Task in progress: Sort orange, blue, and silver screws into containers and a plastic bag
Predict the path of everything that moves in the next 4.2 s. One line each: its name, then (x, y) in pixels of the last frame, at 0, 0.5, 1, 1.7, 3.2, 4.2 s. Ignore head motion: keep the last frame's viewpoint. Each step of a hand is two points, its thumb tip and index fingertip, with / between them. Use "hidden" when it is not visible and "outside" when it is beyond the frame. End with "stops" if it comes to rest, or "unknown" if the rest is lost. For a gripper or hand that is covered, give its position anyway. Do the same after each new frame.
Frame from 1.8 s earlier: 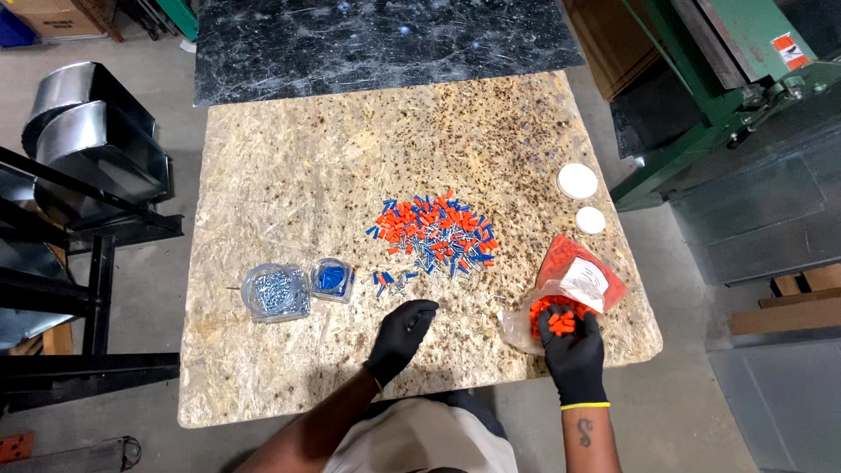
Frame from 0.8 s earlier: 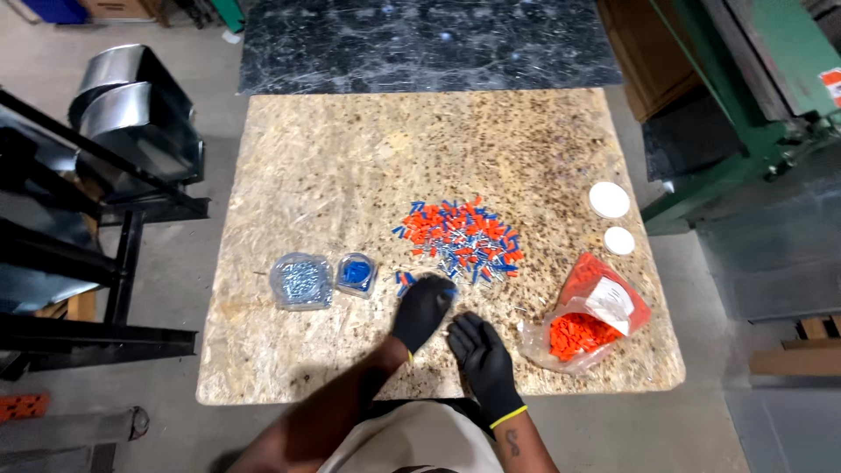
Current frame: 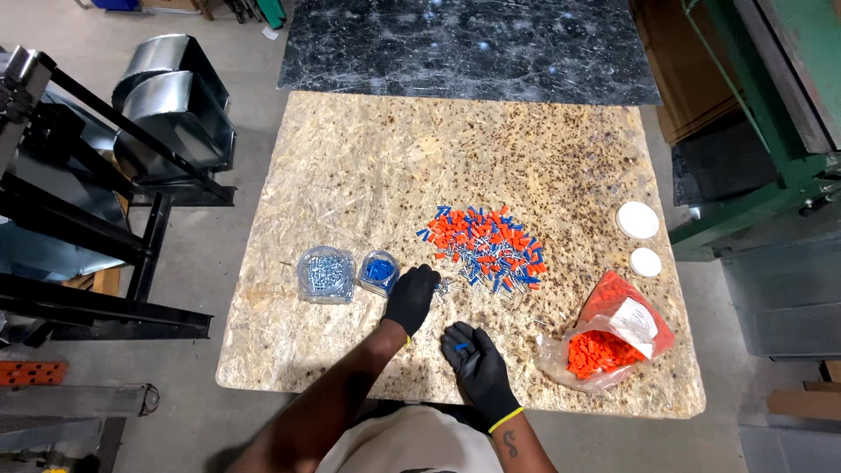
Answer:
handful of blue plastic anchors: (461, 347) (459, 335) (466, 339) (458, 342) (464, 345) (404, 250)
left hand: (432, 281)/(438, 283) (457, 291)/(456, 292) (413, 303)/(426, 275) (416, 300)/(418, 292) (423, 302)/(430, 299) (359, 277)/(366, 265)
right hand: (479, 331)/(460, 325) (477, 323)/(459, 317) (480, 327)/(462, 319) (469, 326)/(451, 320) (476, 328)/(455, 321) (427, 229)/(402, 227)

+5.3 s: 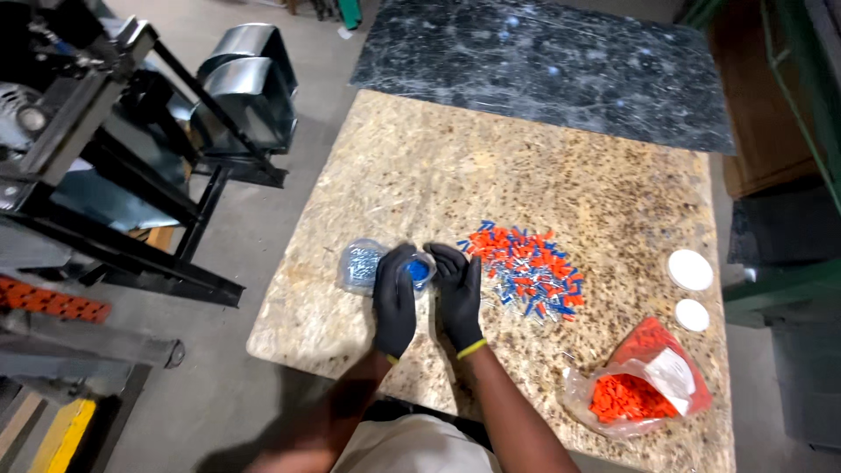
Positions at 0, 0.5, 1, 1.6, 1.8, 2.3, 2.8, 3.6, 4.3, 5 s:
small pinch of silver screws: (478, 301) (478, 301) (480, 303) (483, 306) (489, 304) (426, 268) (377, 255) hidden hidden hidden
left hand: (400, 270)/(412, 250) (455, 307)/(463, 288) (439, 315)/(445, 311) (430, 317)/(438, 307) (429, 314)/(442, 294) (433, 310)/(434, 315) (426, 322)/(428, 305) (389, 274)/(379, 262) (413, 313)/(425, 309) (444, 343)/(449, 337)
right hand: (478, 255)/(438, 244) (496, 326)/(489, 318) (455, 314)/(454, 297) (478, 310)/(472, 304) (496, 303)/(494, 298) (431, 281)/(423, 262) (380, 253)/(369, 246) (505, 297)/(500, 298) (472, 330)/(463, 320) (388, 268)/(389, 262)

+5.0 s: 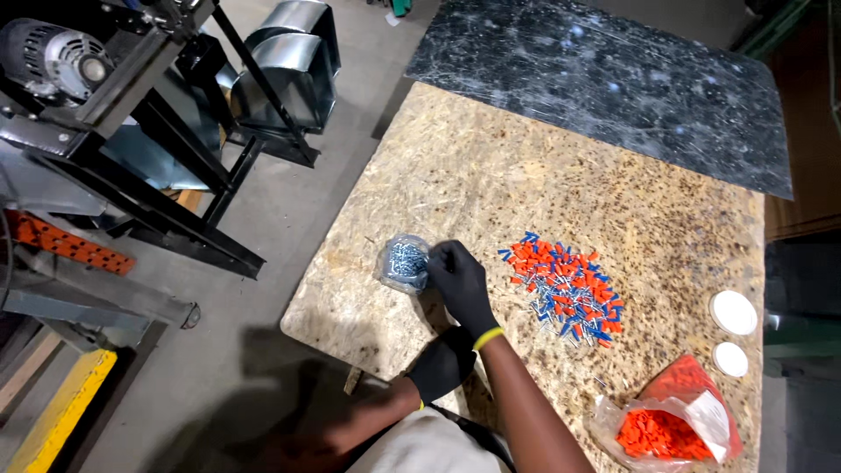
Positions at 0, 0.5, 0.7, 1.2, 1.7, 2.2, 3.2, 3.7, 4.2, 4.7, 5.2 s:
left hand: (471, 348)/(476, 343) (484, 349)/(491, 336) (495, 335)/(504, 322) (531, 318)/(547, 297) (521, 313)/(538, 286) (506, 301)/(522, 288) (493, 315)/(507, 297) (492, 314)/(505, 302) (499, 322)/(511, 310) (493, 314)/(506, 301) (494, 317)/(506, 305)
right hand: (433, 267)/(434, 261) (516, 309)/(512, 304) (545, 341)/(551, 327) (542, 322)/(551, 307) (526, 328)/(536, 311) (526, 310)/(535, 291) (524, 315)/(522, 307) (546, 317)/(540, 299) (542, 315)/(539, 293) (509, 330)/(512, 313) (517, 344)/(512, 338)

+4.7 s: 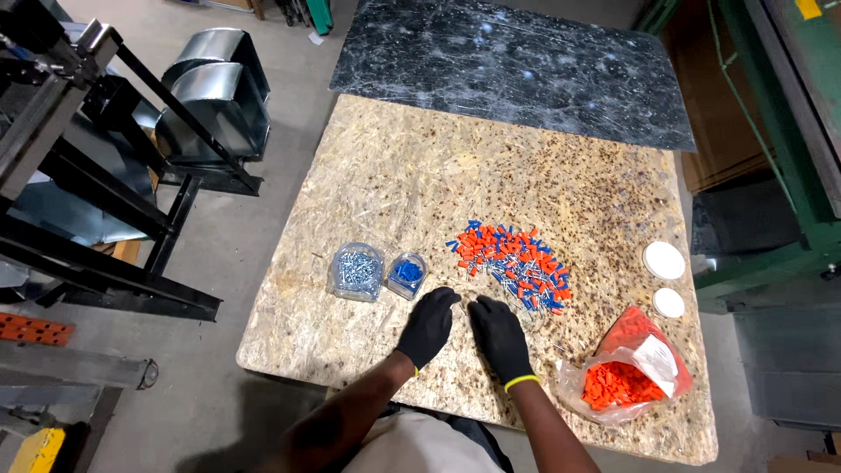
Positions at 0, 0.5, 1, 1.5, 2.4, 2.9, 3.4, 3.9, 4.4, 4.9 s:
handful of silver screws: (482, 309) (481, 312) (500, 320) (515, 320) (523, 353) (516, 362) (536, 359) (532, 363) (525, 359) (524, 357)
left hand: (450, 308)/(459, 293) (450, 310)/(460, 296) (478, 332)/(483, 299) (482, 345)/(490, 319) (478, 336)/(482, 335) (479, 336)/(478, 331) (496, 329)/(506, 328) (515, 355)/(510, 361) (521, 348)/(521, 343) (464, 309)/(470, 303)
right hand: (468, 320)/(469, 303) (478, 331)/(473, 327) (490, 326)/(491, 321) (528, 314)/(515, 305) (536, 342)/(521, 333) (532, 349)/(514, 341) (553, 350)/(534, 337) (552, 351)/(530, 344) (543, 346)/(522, 339) (525, 352)/(517, 338)

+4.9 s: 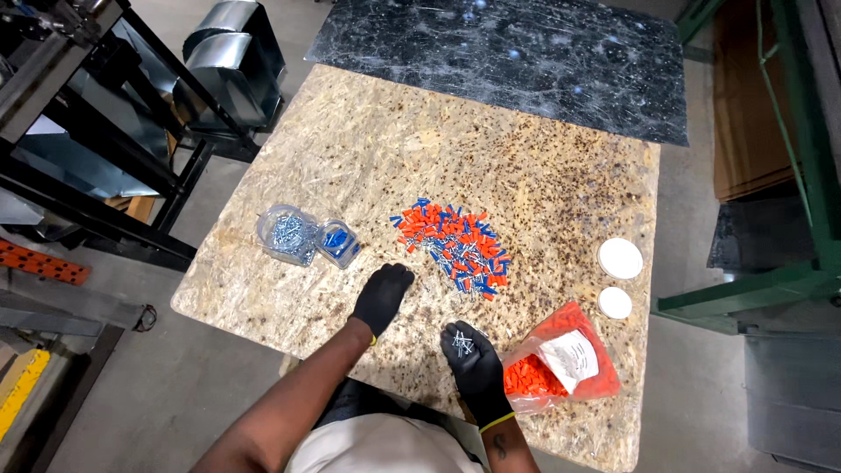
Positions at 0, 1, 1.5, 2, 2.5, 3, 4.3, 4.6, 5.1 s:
handful of silver screws: (463, 343) (453, 338) (438, 332) (433, 334) (446, 338) (462, 351) (462, 345) (455, 338) (436, 323)
left hand: (401, 286)/(408, 281) (393, 285)/(401, 277) (393, 290)/(401, 282) (435, 319)/(429, 316) (434, 299)/(433, 307) (470, 315)/(468, 297) (442, 302)/(451, 295) (439, 318)/(430, 307) (388, 308)/(399, 301)
right hand: (463, 337)/(459, 323) (465, 326)/(451, 319) (450, 320)/(433, 314) (447, 317)/(432, 306) (462, 331)/(449, 318) (478, 345)/(467, 330) (480, 338)/(468, 325) (470, 331)/(459, 320) (445, 316)/(437, 304)

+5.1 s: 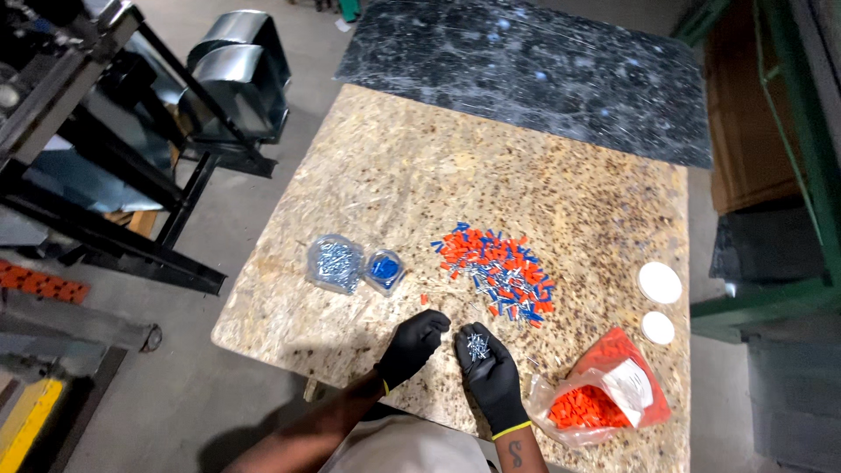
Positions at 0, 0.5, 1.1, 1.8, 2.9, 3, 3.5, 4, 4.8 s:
handful of silver screws: (477, 346) (391, 276) hidden hidden hidden hidden hidden hidden hidden
single orange plastic anchor: (423, 298) hidden hidden (421, 310) (423, 300) (422, 298) (444, 308) (463, 316) (465, 320)
left hand: (437, 334)/(448, 327) (423, 340)/(421, 341) (402, 330)/(406, 318) (425, 314)/(433, 301) (426, 299)/(433, 280) (426, 298)/(431, 278) (439, 287)/(440, 269) (443, 268)/(447, 259) (449, 260)/(466, 246)
right hand: (487, 338)/(477, 326) (408, 283)/(385, 262) (364, 225)/(350, 237) (477, 337)/(472, 329) (467, 279)/(475, 278) (468, 278)/(476, 280) (462, 282)/(457, 277) (478, 302)/(463, 293) (479, 307)/(463, 297)

